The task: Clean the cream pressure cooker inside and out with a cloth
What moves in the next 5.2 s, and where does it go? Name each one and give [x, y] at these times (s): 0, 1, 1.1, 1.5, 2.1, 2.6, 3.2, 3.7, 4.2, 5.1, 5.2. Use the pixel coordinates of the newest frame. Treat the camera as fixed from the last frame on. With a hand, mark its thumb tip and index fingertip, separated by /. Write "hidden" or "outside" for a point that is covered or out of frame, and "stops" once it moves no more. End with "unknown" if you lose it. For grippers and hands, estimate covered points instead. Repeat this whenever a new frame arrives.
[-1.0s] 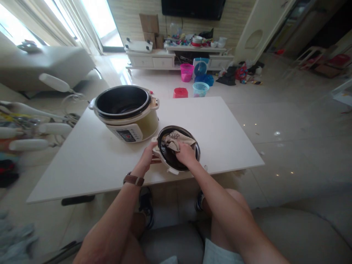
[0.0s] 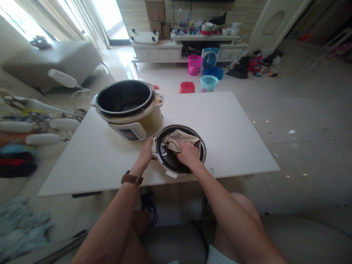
left hand: [154, 136]/[156, 141] [159, 152]/[154, 140] [159, 152]/[154, 140] [155, 148]/[155, 142] [156, 146]/[151, 142] [155, 147]/[151, 146] [152, 152]/[145, 153] [152, 151]/[145, 150] [153, 149]/[147, 148] stops

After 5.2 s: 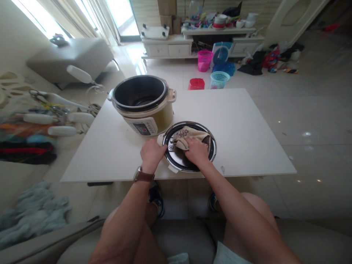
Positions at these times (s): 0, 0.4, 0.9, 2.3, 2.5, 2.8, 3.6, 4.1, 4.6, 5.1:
beige and brown patterned cloth: [189, 137] [191, 136] [186, 136] [193, 143] [193, 138] [190, 137] [191, 141] [191, 138] [196, 147] [194, 147]
left hand: [165, 146]/[160, 145] [165, 144]/[160, 141] [169, 140]/[165, 135] [172, 141]/[170, 133] [175, 141]/[172, 133] [174, 141]/[171, 134] [171, 139]/[170, 133] [172, 140]/[170, 133] stops
right hand: [187, 148]/[184, 142] [189, 143]/[187, 138] [184, 146]/[179, 137] [192, 141]/[191, 137] [192, 141]/[190, 136] [190, 147]/[183, 136] [198, 153]/[185, 145] [195, 149]/[188, 140] [194, 144]/[193, 140] [192, 147]/[190, 144]

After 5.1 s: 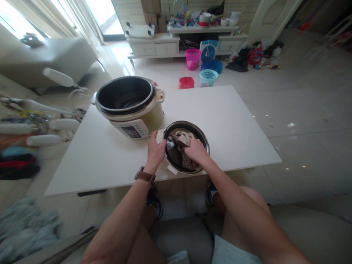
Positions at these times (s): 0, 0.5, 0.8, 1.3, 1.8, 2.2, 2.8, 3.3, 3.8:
beige and brown patterned cloth: [186, 146] [185, 139] [183, 144] [183, 136] [187, 146] [184, 140] [189, 148] [184, 138] [185, 137]
right hand: [184, 146]/[182, 143] [186, 134]/[187, 132] [182, 140]/[181, 136] [185, 146]/[178, 136] [189, 147]/[186, 144] [187, 148]/[181, 143] [197, 156]/[188, 153] [188, 147]/[180, 140] [188, 147]/[181, 141]

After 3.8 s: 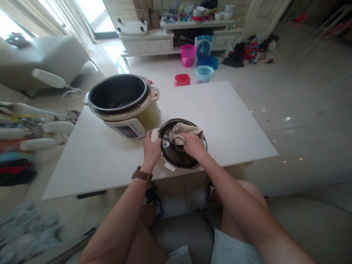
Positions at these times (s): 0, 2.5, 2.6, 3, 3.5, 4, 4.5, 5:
beige and brown patterned cloth: [182, 135] hidden [187, 131] [173, 137] [153, 126] [181, 137] [178, 134] [185, 140]
left hand: [159, 139]/[157, 132] [157, 139]/[151, 133] [160, 134]/[155, 127] [170, 139]/[175, 135] [159, 133]/[153, 129] [184, 148]/[184, 140] [177, 146]/[181, 130] [177, 151]/[192, 148]

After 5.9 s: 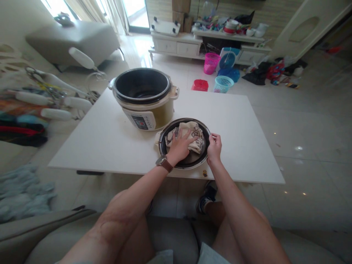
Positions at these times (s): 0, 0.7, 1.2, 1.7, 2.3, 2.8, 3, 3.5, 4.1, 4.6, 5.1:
beige and brown patterned cloth: [188, 137] [190, 139] [183, 147] [186, 144] [194, 144] [189, 136] [189, 138] [185, 145] [180, 142] [189, 141] [188, 135]
left hand: [184, 148]/[198, 137] [183, 148]/[198, 140] [171, 154]/[185, 158] [172, 154]/[188, 152] [185, 155]/[201, 148] [183, 145]/[195, 134] [183, 147]/[197, 140] [170, 152]/[187, 152] [167, 150]/[180, 151] [182, 151]/[198, 147] [185, 144]/[195, 134]

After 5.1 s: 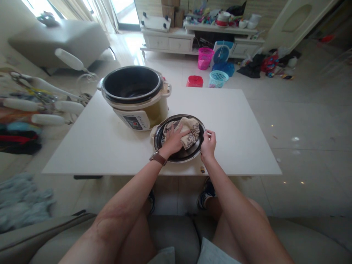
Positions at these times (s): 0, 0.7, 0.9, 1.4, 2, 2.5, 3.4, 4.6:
beige and brown patterned cloth: [183, 133] [173, 141] [177, 142] [185, 137] [183, 135] [185, 141] [184, 141] [183, 143]
left hand: [181, 142]/[190, 131] [158, 149]/[174, 151] [161, 150]/[178, 151] [175, 148]/[192, 142] [175, 144]/[188, 132] [173, 151]/[191, 148] [173, 151]/[191, 148] [167, 150]/[185, 152]

